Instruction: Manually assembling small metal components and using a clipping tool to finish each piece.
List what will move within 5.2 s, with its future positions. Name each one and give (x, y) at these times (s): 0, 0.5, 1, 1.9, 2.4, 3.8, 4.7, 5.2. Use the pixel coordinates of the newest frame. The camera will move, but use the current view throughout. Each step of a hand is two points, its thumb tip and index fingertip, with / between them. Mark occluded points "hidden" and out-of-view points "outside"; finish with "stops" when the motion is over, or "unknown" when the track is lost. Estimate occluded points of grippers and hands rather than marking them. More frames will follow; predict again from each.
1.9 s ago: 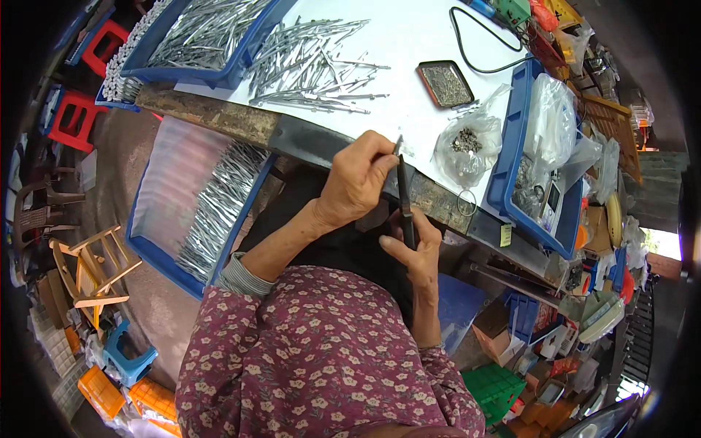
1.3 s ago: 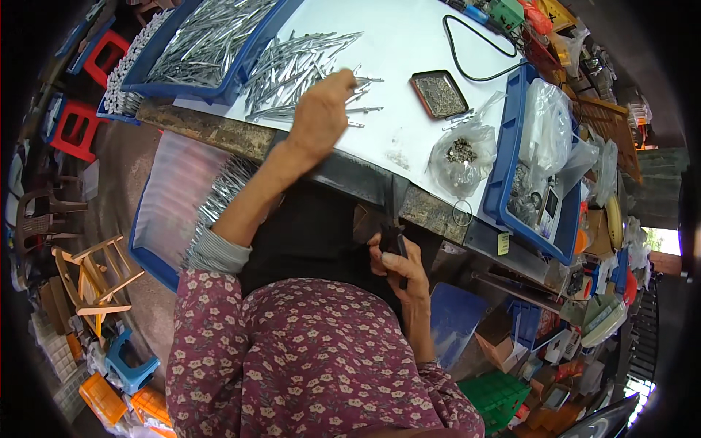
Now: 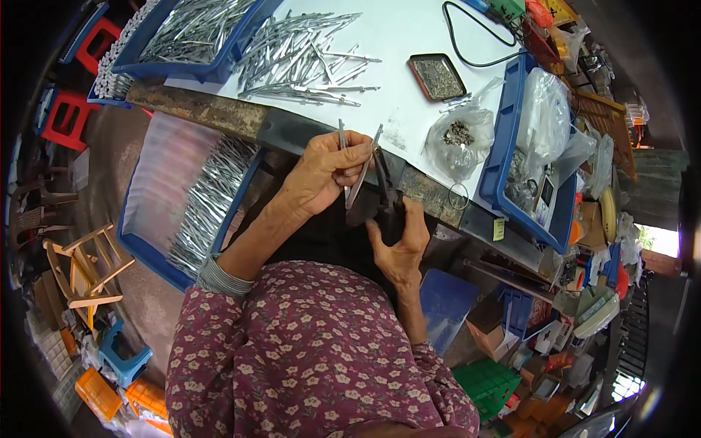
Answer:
black long-nose pliers: (389, 197) (392, 199) (399, 219) (368, 217) (402, 193) (383, 213) (366, 215) (403, 196)
bunch of thin silver metal rods: (356, 168) (367, 176) (388, 187) (353, 55) (354, 143) (331, 115) (349, 94) (355, 123)
left hand: (363, 146)/(370, 146) (377, 156)/(375, 158) (386, 178)/(394, 167) (353, 78)/(351, 72) (367, 129)/(375, 129) (350, 104)/(347, 107) (338, 95)/(346, 81) (375, 111)/(384, 110)
right hand: (374, 221)/(397, 200) (369, 224)/(390, 203) (399, 258)/(378, 238) (364, 253)/(354, 238) (377, 218)/(403, 197) (375, 246)/(363, 226) (360, 250)/(353, 233) (373, 228)/(389, 207)

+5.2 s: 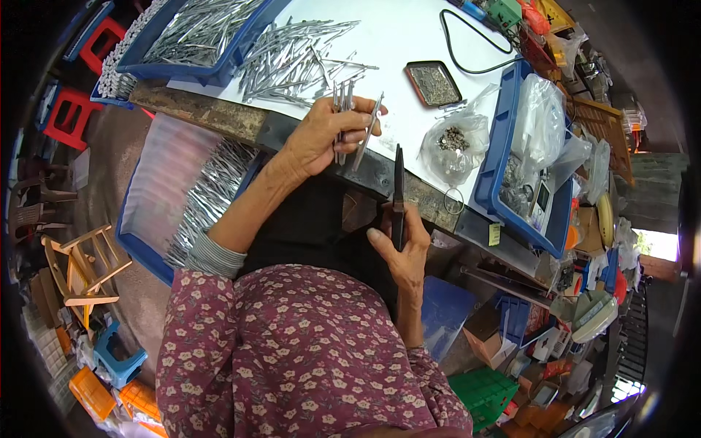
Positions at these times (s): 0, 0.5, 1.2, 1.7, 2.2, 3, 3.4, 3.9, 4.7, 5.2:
black long-nose pliers: (399, 199) (394, 195) (401, 231) (385, 218) (360, 218) (407, 200) (410, 187) (425, 193) (390, 203) (377, 219)
bunch of thin silver metal rods: (352, 127) (358, 157) (383, 207) (344, 101) (347, 99) (362, 133) (364, 159) (360, 151) (343, 177) (352, 161)
left hand: (371, 115)/(380, 114) (374, 140)/(378, 142) (384, 181)/(393, 172) (349, 107)/(349, 101) (331, 109)/(331, 95) (376, 149)/(376, 143) (381, 177)/(379, 170) (379, 170)/(377, 161) (354, 155)/(364, 152) (358, 171)/(355, 158)
right hand: (369, 231)/(384, 211) (379, 214)/(408, 195) (390, 258)/(380, 236) (383, 246)/(369, 229) (355, 252)/(348, 237) (381, 225)/(397, 211) (391, 212)/(414, 194) (401, 204)/(425, 193) (384, 221)/(406, 199) (357, 251)/(363, 230)

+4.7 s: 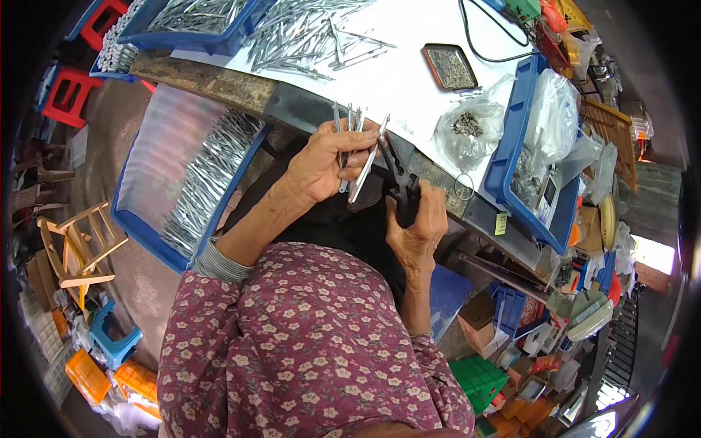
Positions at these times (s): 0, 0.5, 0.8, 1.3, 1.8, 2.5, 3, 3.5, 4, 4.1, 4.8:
black long-nose pliers: (401, 184) (388, 199) (390, 237) (346, 206) (351, 201) (351, 200) (345, 204) (341, 208) (337, 211) (337, 210) (331, 208)
bunch of thin silver metal rods: (356, 153) (368, 137) (376, 213) (239, 157) (178, 240) (180, 224) hidden hidden hidden hidden hidden
left hand: (369, 131)/(379, 129) (373, 148)/(371, 134) (367, 193)/(360, 190) (241, 160)/(241, 153) (170, 224)/(168, 223) (181, 224)/(176, 222) (174, 220)/(165, 214) (177, 213)/(174, 206) (199, 148)/(202, 135) (244, 103)/(248, 89) (369, 42)/(372, 42)
right hand: (393, 202)/(418, 180) (366, 231)/(372, 210) (390, 261)/(374, 242) (347, 234)/(345, 227) (351, 228)/(350, 216) (350, 230)/(353, 210) (345, 238)/(344, 215) (339, 234)/(340, 223) (334, 240)/(335, 222) (333, 243)/(335, 217) (331, 237)/(336, 216)

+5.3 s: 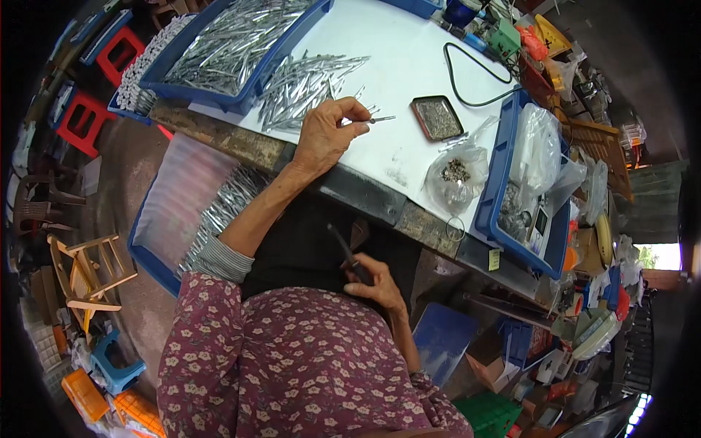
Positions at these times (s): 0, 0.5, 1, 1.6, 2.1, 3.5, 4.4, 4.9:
black long-nose pliers: (350, 258) (391, 230) (386, 218) (386, 219) (386, 238) (395, 237) (455, 209) (408, 225)
bunch of thin silver metal rods: (370, 120) (357, 177) (360, 187) (358, 196) hidden (380, 129) (377, 184) (370, 194)
left hand: (367, 129)/(367, 120) (366, 179)/(365, 171) (360, 167)/(366, 171) (360, 170)/(365, 176) (368, 188)/(373, 180) (383, 141)/(377, 137) (387, 200)/(388, 194) (375, 177)/(382, 179)
right hand: (346, 288)/(348, 269) (365, 261)/(382, 236) (372, 237)/(394, 216) (375, 238)/(396, 218) (375, 268)/(373, 254) (377, 270)/(382, 250) (414, 223)/(436, 207) (394, 243)/(417, 224)

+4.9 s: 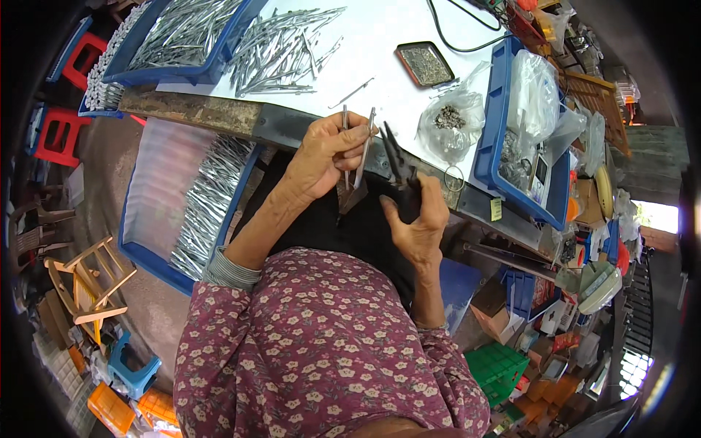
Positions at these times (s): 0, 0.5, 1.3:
black long-nose pliers: (403, 177) (390, 183) (384, 198)
bunch of thin silver metal rods: (358, 148) (361, 160) (361, 74)
left hand: (362, 129)/(369, 130) (367, 132)/(369, 137) (358, 71)/(355, 80)
right hand: (389, 198)/(413, 176) (382, 204)/(402, 184) (382, 227)/(368, 213)

